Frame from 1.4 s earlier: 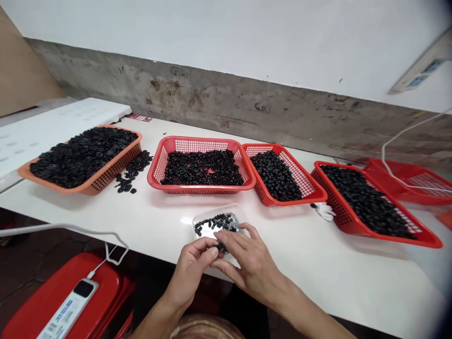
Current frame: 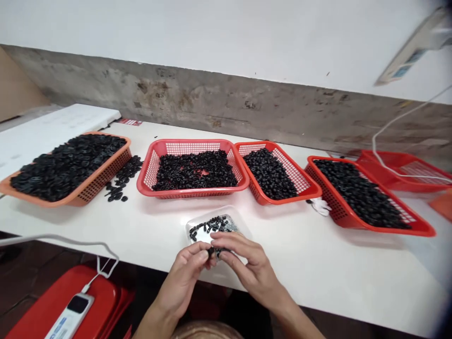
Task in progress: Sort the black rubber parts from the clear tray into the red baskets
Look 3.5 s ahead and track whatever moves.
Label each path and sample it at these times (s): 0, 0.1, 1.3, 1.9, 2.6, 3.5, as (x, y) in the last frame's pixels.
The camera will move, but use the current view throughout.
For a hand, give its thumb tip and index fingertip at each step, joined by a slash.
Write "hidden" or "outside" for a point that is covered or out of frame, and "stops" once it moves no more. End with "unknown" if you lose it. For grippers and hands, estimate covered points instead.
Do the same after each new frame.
small black rubber parts: (215, 251) (212, 252) (211, 249) (212, 251) (223, 255) hidden
left hand: (209, 251)/(216, 254) (209, 252)/(216, 254) (211, 248)/(217, 242) (215, 253)/(224, 250) (219, 251)/(221, 269) (198, 244)/(188, 223)
right hand: (221, 254)/(209, 244) (220, 253)/(208, 247) (208, 249)/(207, 237) (212, 257)/(208, 244) (221, 256)/(217, 248) (282, 244)/(275, 241)

